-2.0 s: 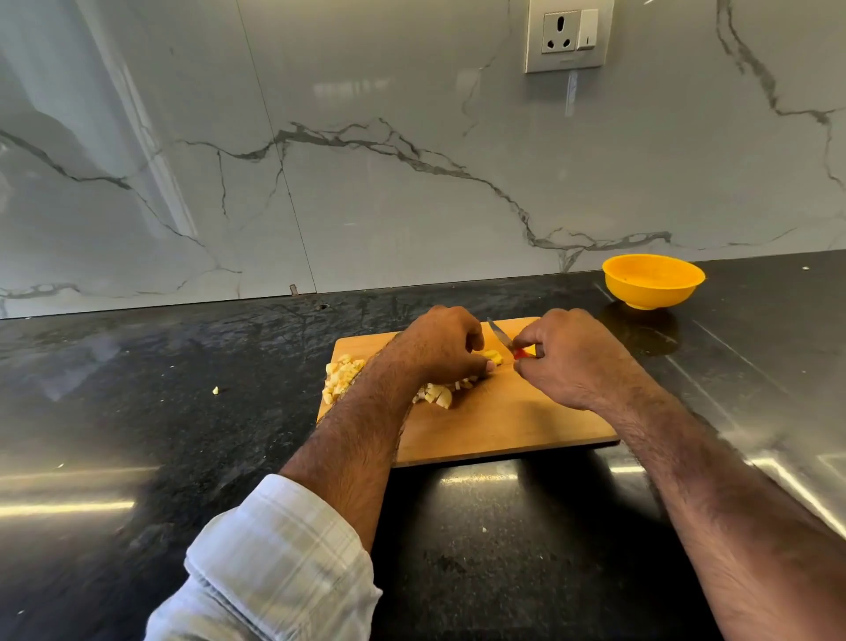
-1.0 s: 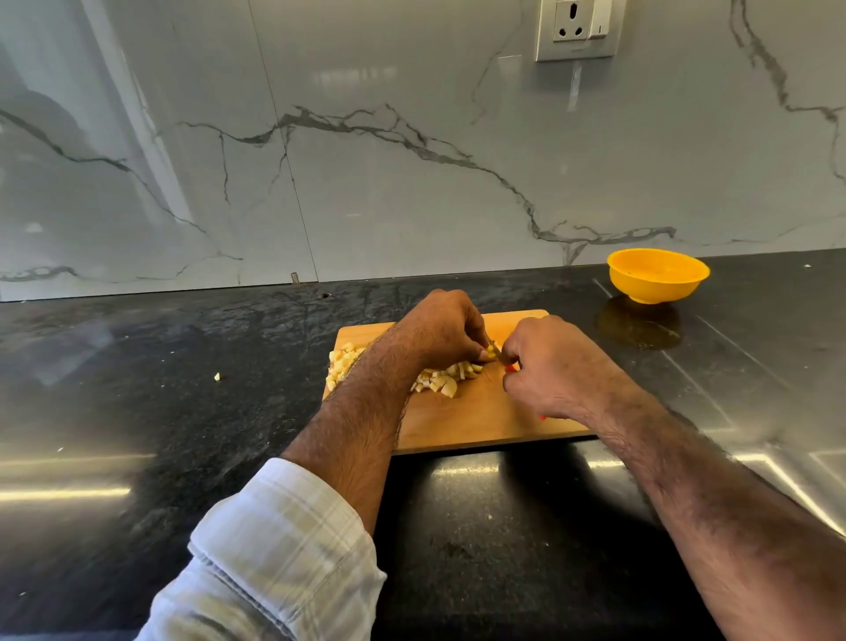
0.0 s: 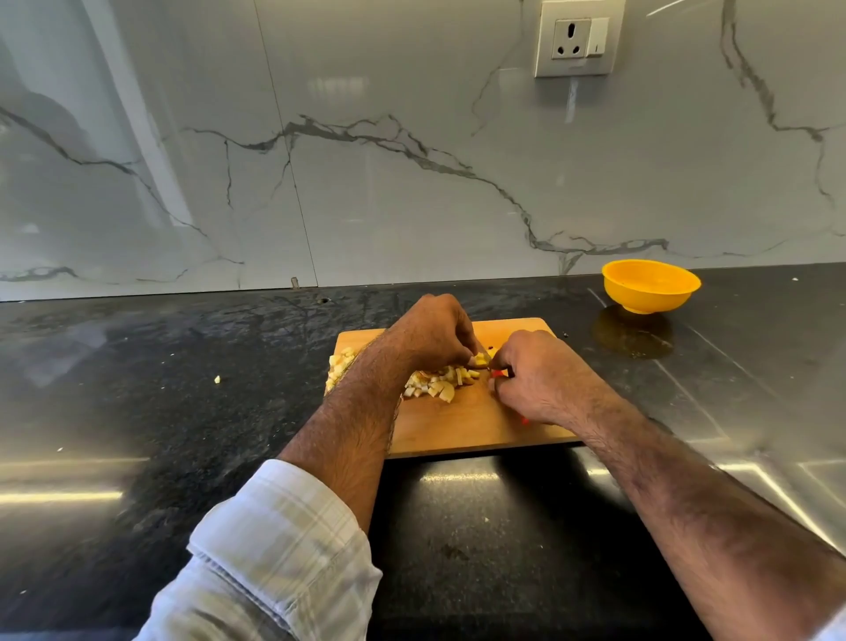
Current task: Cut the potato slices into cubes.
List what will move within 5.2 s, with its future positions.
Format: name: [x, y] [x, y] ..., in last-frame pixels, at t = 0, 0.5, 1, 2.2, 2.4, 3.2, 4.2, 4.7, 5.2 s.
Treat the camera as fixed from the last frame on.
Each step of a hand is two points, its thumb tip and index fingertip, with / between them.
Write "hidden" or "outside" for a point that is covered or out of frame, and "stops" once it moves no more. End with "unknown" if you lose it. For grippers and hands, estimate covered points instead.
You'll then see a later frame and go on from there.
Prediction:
small knife with red handle: [494, 371] [491, 379] [521, 360] [499, 353] [495, 352] [499, 366] [499, 370] [560, 322] [570, 321]
left hand: [473, 357]/[473, 352] [456, 332]/[455, 330] [450, 315]/[443, 320] [451, 315]/[441, 318] [477, 323]/[453, 329] [461, 315]/[441, 322] [457, 309]/[438, 320] [508, 342]/[496, 331] [551, 362]/[547, 323]
right hand: [490, 381]/[490, 366] [490, 389]/[485, 373] [517, 368]/[514, 351] [492, 357]/[489, 338] [489, 356]/[487, 336] [497, 363]/[498, 351] [493, 379]/[495, 360] [554, 320]/[561, 317] [567, 319]/[573, 311]

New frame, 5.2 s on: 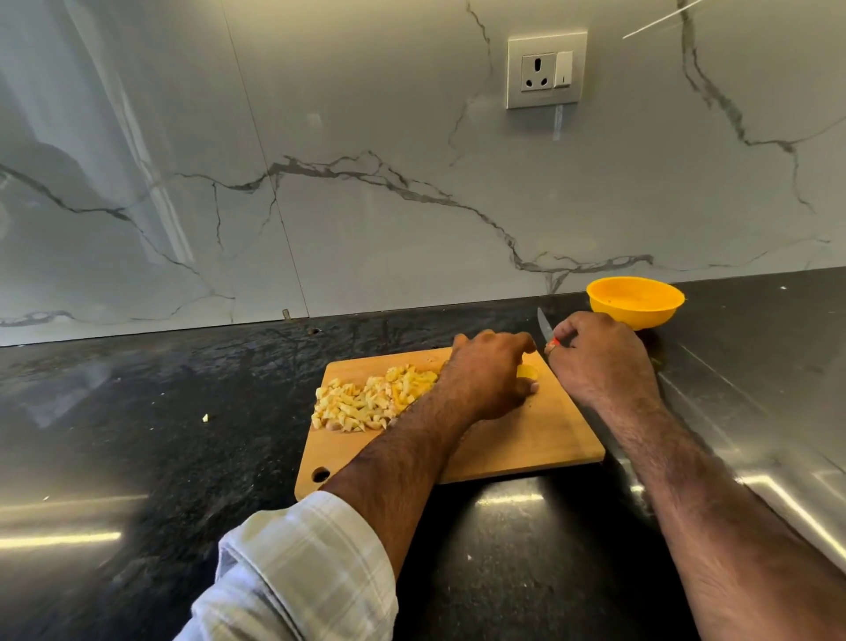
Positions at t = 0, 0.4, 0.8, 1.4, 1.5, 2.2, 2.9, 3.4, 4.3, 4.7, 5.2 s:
small knife with red handle: [553, 344] [529, 348] [529, 348] [527, 350] [526, 349] [530, 346] [508, 357] [505, 372] [506, 383] stops
yellow potato slice: [526, 373] [492, 354] [487, 366] [499, 368] [500, 364] [511, 388] [485, 369] [485, 369] [476, 374] stops
left hand: [538, 385]/[532, 346] [505, 362]/[500, 334] [495, 376]/[497, 356] [486, 369]/[491, 350] [481, 363]/[489, 344] [504, 380]/[506, 353] [481, 360]/[456, 326] [475, 356]/[444, 323] [460, 362]/[471, 358] [480, 376]/[468, 373] [473, 378]/[475, 369]
right hand: [549, 342]/[556, 333] [525, 348]/[531, 331] [525, 347]/[531, 332] [521, 347]/[530, 333] [521, 345]/[529, 331] [524, 343]/[534, 327] [505, 354]/[512, 337] [497, 375]/[509, 357] [500, 390]/[506, 373] [501, 399]/[511, 383] [496, 394]/[500, 373]

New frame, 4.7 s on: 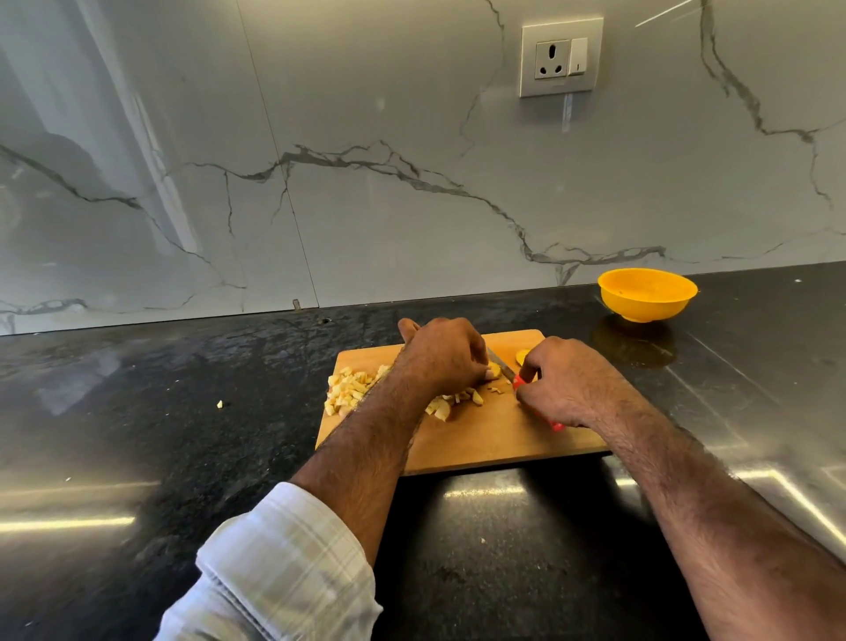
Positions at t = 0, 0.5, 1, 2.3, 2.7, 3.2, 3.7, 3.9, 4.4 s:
small knife with red handle: [517, 379] [516, 375] [511, 387] [500, 381] [496, 381] [495, 385] [519, 361] [520, 369] [520, 372]
left hand: [491, 366]/[479, 362] [484, 367]/[486, 359] [485, 367]/[490, 362] [474, 368]/[476, 366] [473, 370]/[475, 368] [470, 372]/[476, 372] [474, 373]/[494, 342] [479, 376]/[503, 351] [496, 372]/[502, 343]
right hand: [512, 388]/[522, 372] [507, 383]/[511, 363] [506, 393]/[506, 377] [492, 391]/[495, 377] [491, 382]/[496, 375] [486, 394]/[488, 376] [518, 363]/[518, 352] [520, 372]/[520, 362] [517, 375]/[517, 360]

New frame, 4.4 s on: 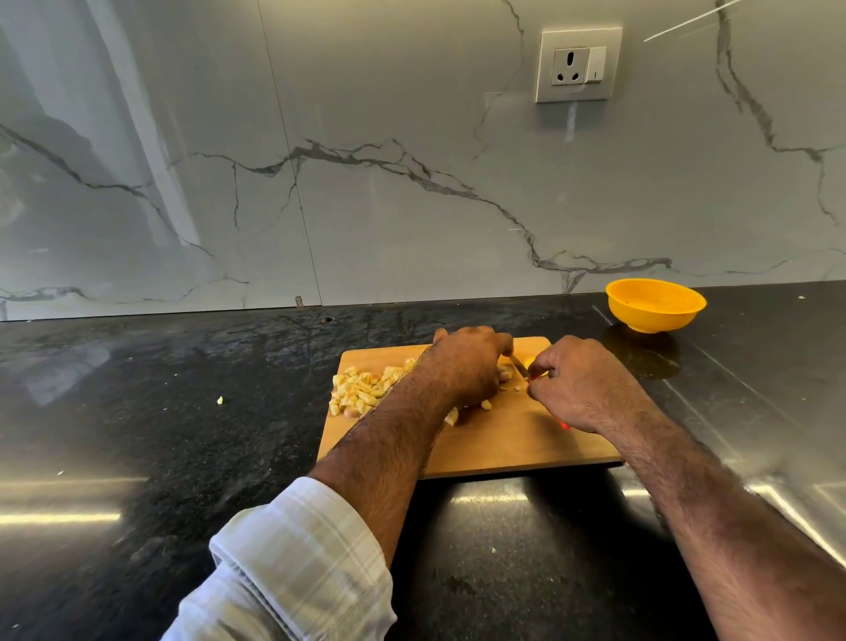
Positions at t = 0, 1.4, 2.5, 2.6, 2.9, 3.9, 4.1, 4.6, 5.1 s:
small knife with red handle: [529, 378] [525, 387] [516, 372] [515, 380] [511, 389] [517, 384] [502, 392] [562, 355] [562, 353]
yellow potato slice: [505, 371] [505, 373] [499, 373] [497, 374] [494, 375] [489, 374] [469, 376] hidden hidden
left hand: [504, 377]/[510, 348] [497, 369]/[498, 363] [489, 371]/[489, 368] [488, 371]/[488, 368] [483, 374]/[486, 372] [463, 336]/[465, 339] [458, 331]/[460, 336] [521, 364]/[515, 346] [526, 374]/[526, 355]
right hand: [527, 381]/[526, 366] [521, 395]/[516, 380] [516, 378]/[518, 381] [511, 384]/[512, 383] [504, 397]/[503, 385] [515, 396]/[512, 380] [499, 400]/[495, 390] [558, 349]/[561, 337] [557, 350]/[560, 339]

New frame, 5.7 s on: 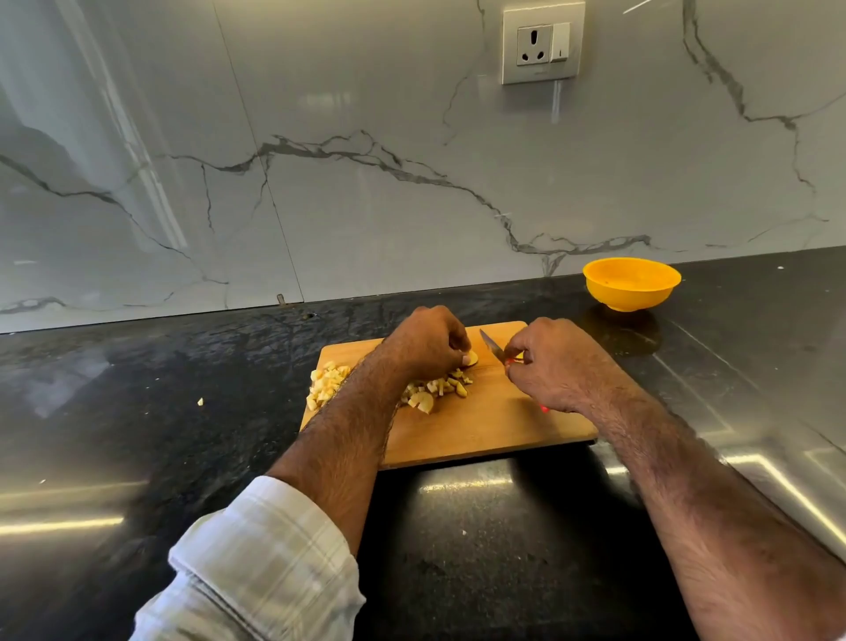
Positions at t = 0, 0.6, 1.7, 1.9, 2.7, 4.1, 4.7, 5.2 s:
small knife with red handle: [508, 361] [492, 373] [486, 371] [482, 359] [479, 359] [508, 376] [494, 374] [486, 370]
left hand: [468, 356]/[468, 348] [465, 358]/[464, 354] [461, 360]/[463, 356] [460, 356]/[457, 355] [449, 354]/[454, 355] [479, 359]/[472, 342] [471, 359]/[470, 354] [467, 361]/[469, 358]
right hand: [504, 366]/[505, 353] [489, 379]/[487, 370] [483, 383]/[482, 373] [480, 363]/[482, 368] [476, 362]/[480, 371] [503, 382]/[505, 358] [490, 383]/[494, 370] [482, 378]/[496, 380]

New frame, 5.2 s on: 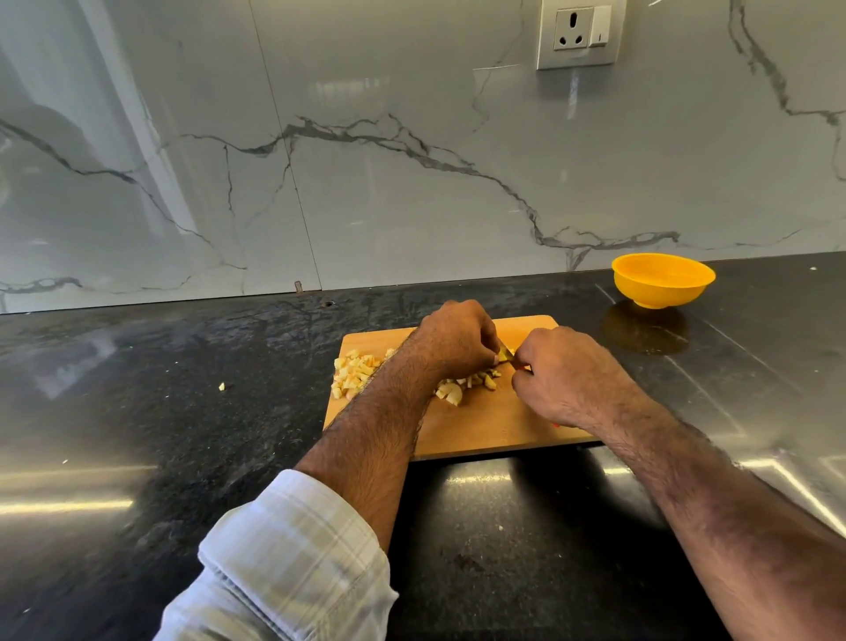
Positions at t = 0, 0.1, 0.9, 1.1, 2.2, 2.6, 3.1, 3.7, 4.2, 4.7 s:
small knife with red handle: [517, 363] [516, 364] [512, 366] [509, 362] [513, 369] [551, 340] [588, 328] [542, 367] stops
yellow potato slice: [504, 354] [503, 354] [498, 354] [496, 355] [486, 358] hidden hidden hidden hidden hidden
yellow potato slice: hidden hidden hidden hidden hidden [544, 347] [566, 347] [513, 352] [501, 353] [508, 350]
left hand: [494, 354]/[496, 351] [494, 354]/[496, 350] [485, 348]/[488, 350] [484, 348]/[488, 350] [463, 325]/[468, 329] [486, 328]/[488, 324] [558, 350]/[546, 343] [497, 355]/[510, 353] [486, 345]/[485, 339] [497, 348]/[498, 344]
right hand: [512, 371]/[527, 373] [512, 376]/[526, 372] [508, 376]/[514, 371] [502, 369]/[506, 364] [507, 375]/[505, 367] [553, 336]/[548, 332] [592, 322]/[587, 336] [541, 378]/[548, 354] [535, 375]/[536, 363] [540, 371]/[538, 358]

